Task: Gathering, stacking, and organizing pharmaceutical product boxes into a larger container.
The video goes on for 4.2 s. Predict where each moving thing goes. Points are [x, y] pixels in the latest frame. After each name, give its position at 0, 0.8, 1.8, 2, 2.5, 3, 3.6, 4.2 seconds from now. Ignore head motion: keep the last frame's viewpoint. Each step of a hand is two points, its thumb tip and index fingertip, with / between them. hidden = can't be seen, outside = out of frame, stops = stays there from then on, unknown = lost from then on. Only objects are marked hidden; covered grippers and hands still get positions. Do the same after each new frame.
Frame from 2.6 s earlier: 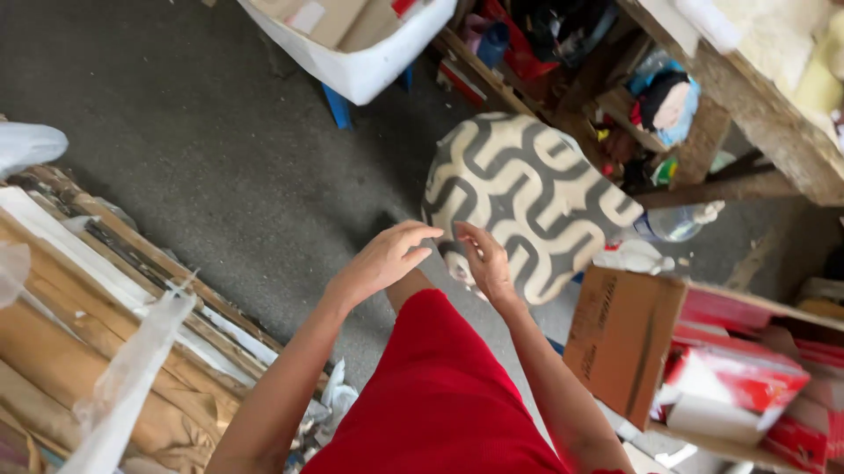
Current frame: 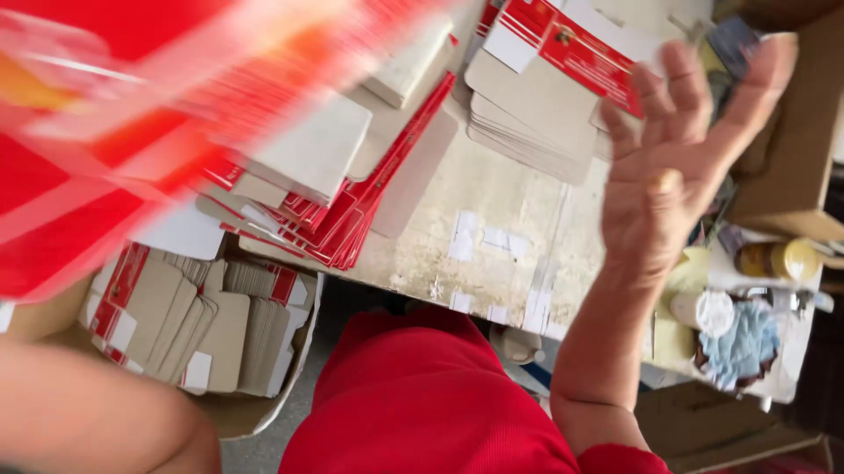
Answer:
stack of flat red Pyristat cartons: [158, 112] [525, 179] [498, 202] [500, 201] [496, 194] [473, 215] [474, 204] [479, 219]
left hand: [122, 104]/[77, 91] [431, 140]/[453, 114] [406, 158]/[409, 148] [418, 156]/[418, 135] [388, 175]/[407, 169] [367, 228]/[380, 222] [376, 239]/[377, 224] [377, 226]/[384, 210]
right hand: [652, 175]/[749, 81] [668, 208]/[658, 178] [628, 227]/[636, 205] [625, 224]/[631, 202] [613, 232]/[610, 208] [598, 236]/[612, 210] [620, 261]/[612, 239] [623, 265]/[599, 241]

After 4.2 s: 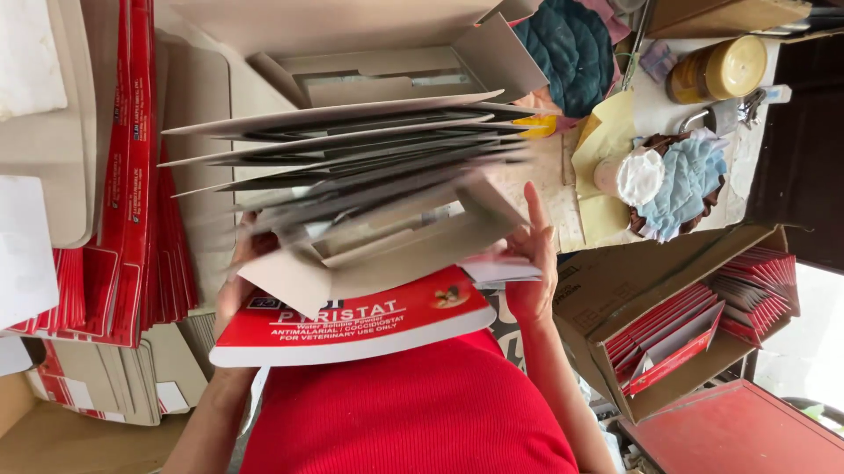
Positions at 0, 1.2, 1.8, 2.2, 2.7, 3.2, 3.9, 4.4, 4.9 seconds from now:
stack of flat red Pyristat cartons: [369, 224] [359, 127] [355, 236] [391, 195] outside outside stops
stack of flat red Pyristat cartons: hidden hidden hidden hidden hidden outside outside outside [86, 148]
left hand: [245, 275]/[256, 237] [215, 315]/[167, 189] [321, 265]/[245, 180] [329, 228]/[245, 164] outside [268, 416]/[286, 354] outside outside unknown
right hand: [558, 229]/[533, 189] outside [422, 242]/[373, 214] [570, 183]/[528, 157] outside outside [434, 202]/[420, 178] [389, 185]/[375, 160] [158, 294]/[264, 16]

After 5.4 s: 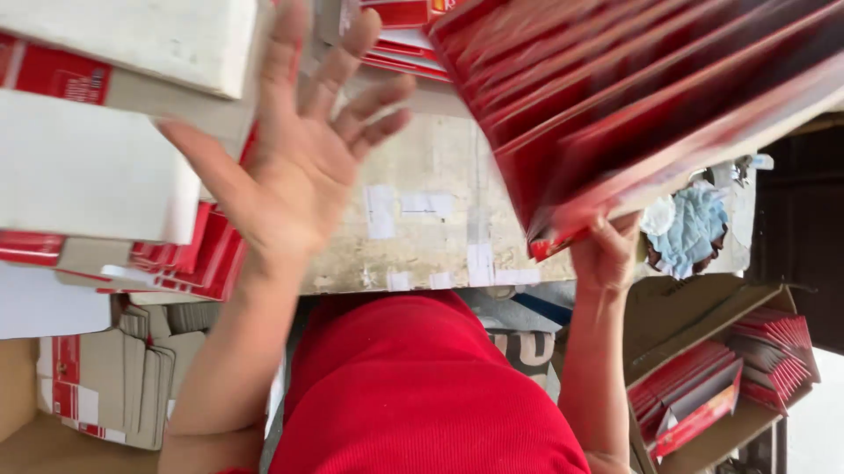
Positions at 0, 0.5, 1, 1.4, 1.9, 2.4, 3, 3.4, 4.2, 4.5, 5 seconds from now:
stack of flat red Pyristat cartons: [620, 99] [462, 195] [453, 214] [451, 213] [454, 223] [448, 225] [461, 205] [458, 193] [458, 170] [469, 186] [470, 148]
left hand: [178, 148]/[313, 39] [358, 166]/[355, 140] [337, 191]/[328, 156] [347, 196]/[345, 166] [363, 211]/[349, 183] [333, 225]/[350, 206] [367, 238]/[351, 201] [353, 243]/[337, 212] [333, 258]/[341, 230] [341, 275]/[356, 239] [402, 219]/[346, 163]
right hand: [591, 225]/[606, 193] [627, 210]/[608, 154] [588, 196]/[598, 163] [594, 203]/[600, 180] [591, 214]/[600, 192] [584, 221]/[595, 198] [587, 223]/[601, 199] [586, 228]/[595, 206] [605, 246]/[600, 225] [631, 243]/[614, 211] [589, 148]/[630, 126]

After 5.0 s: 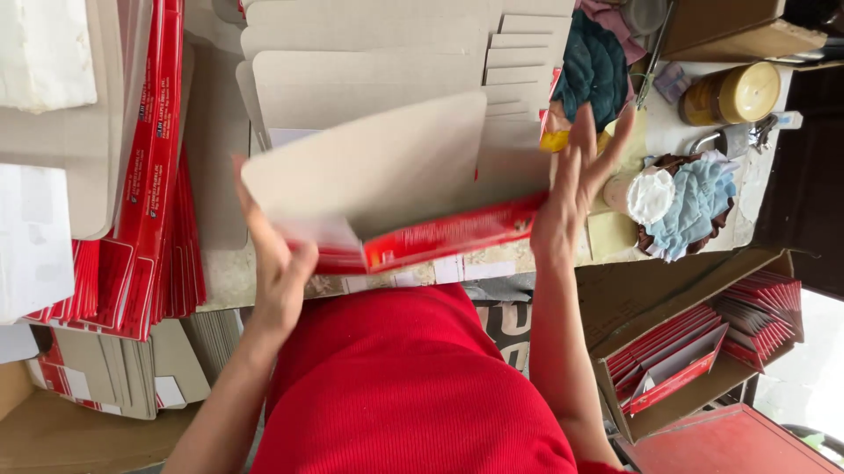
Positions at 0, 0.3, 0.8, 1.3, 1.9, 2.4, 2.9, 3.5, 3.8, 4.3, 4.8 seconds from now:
stack of flat red Pyristat cartons: outside outside outside outside outside outside outside [410, 187] [338, 168] [384, 254] outside
stack of flat red Pyristat cartons: [402, 165] [415, 139] [410, 191] [433, 127] outside outside outside [416, 170] [335, 155] [346, 206] [503, 433]
left hand: [325, 249]/[260, 170] [329, 167]/[239, 107] [347, 228]/[224, 113] [322, 159]/[305, 121] outside outside outside [278, 285]/[179, 187] [245, 273]/[232, 246] [282, 321]/[282, 278] outside
right hand: [567, 149]/[627, 115] [563, 127]/[608, 103] [562, 218]/[592, 160] [650, 130]/[731, 104] outside outside outside [538, 147]/[557, 96] [476, 206]/[535, 107] [551, 362]/[606, 307] outside

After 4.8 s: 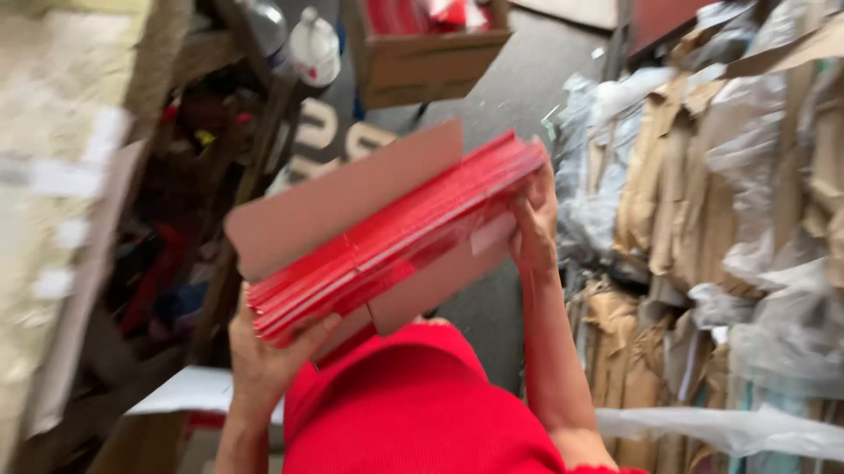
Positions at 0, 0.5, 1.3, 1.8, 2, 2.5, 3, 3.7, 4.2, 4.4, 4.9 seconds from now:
stack of flat red Pyristat cartons: [389, 237] [554, 179] [373, 23] [365, 87] [359, 89] [362, 59] outside outside hidden hidden hidden
stack of flat red Pyristat cartons: [393, 245] [544, 195] [368, 36] [359, 93] [353, 94] [357, 61] outside outside hidden hidden hidden
left hand: [331, 317]/[294, 275] [512, 201]/[486, 164] [391, 80]/[374, 79] [382, 92]/[358, 123] [379, 99]/[356, 141] [420, 102]/[388, 133] [407, 265]/[387, 275] outside/[308, 473] outside outside outside
right hand: [517, 196]/[539, 143] [675, 146]/[694, 119] outside outside outside outside [336, 190]/[302, 184] [235, 435]/[219, 443] outside outside outside

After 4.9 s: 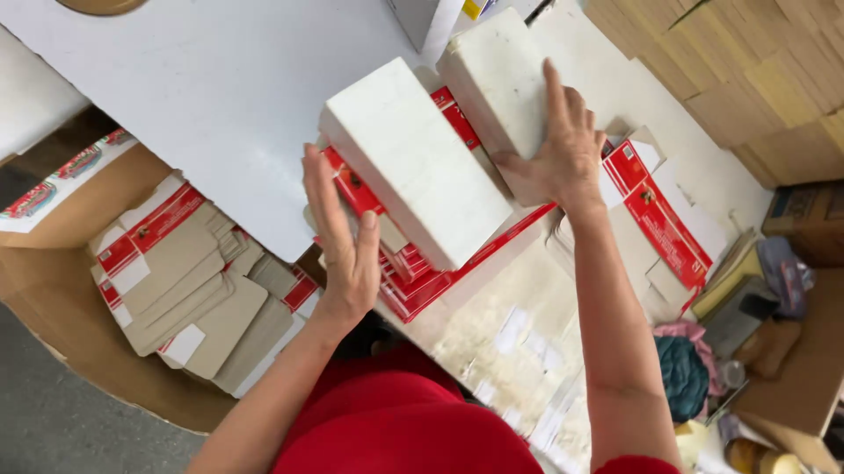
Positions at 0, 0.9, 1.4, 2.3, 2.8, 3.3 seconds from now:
stained white rectangular block: [501, 105] [631, 48] stops
white rectangular block: [415, 165] [397, 144] [679, 47] [692, 56] stops
large pile of flat red and grey cartons: [442, 217] [442, 217] [448, 177] [461, 178] [474, 177] [421, 175]
left hand: [373, 215]/[327, 160] [373, 213]/[341, 174] [376, 207]/[309, 163] [328, 260]/[336, 249] [327, 255]/[335, 246] [243, 184]/[250, 177]
right hand: [500, 166]/[560, 59] [406, 260]/[427, 125] [666, 97]/outside [565, 105]/[539, 71] [573, 112]/[552, 74] [527, 152]/[538, 88]

